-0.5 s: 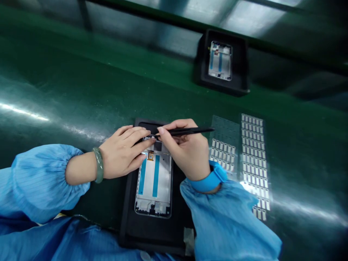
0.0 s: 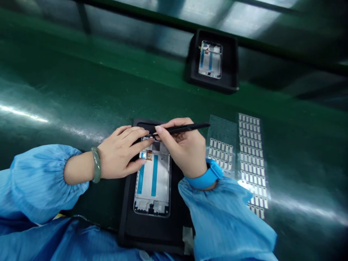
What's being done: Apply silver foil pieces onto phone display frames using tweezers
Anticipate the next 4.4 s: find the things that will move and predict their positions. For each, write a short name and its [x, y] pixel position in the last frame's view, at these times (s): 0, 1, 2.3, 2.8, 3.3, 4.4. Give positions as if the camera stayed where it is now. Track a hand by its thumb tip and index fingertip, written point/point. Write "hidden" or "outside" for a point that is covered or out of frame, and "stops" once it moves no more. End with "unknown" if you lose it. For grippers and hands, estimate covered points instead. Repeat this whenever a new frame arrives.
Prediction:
black tweezers: [181, 129] [277, 151] [318, 204] hidden hidden [273, 188]
black tray with phone display frame: [155, 186] [157, 189] [97, 46] [88, 18] [88, 18] hidden
black tray with phone display frame: [213, 61] [213, 61] [213, 61] [213, 61] [189, 39] [158, 188]
left hand: [145, 159]/[152, 141] [157, 177]/[158, 162] [118, 75]/[116, 66] [158, 73]/[160, 62] [164, 71]/[165, 60] [202, 213]/[212, 191]
right hand: [159, 128]/[164, 127] [216, 128]/[231, 131] [273, 173]/[270, 173] unknown

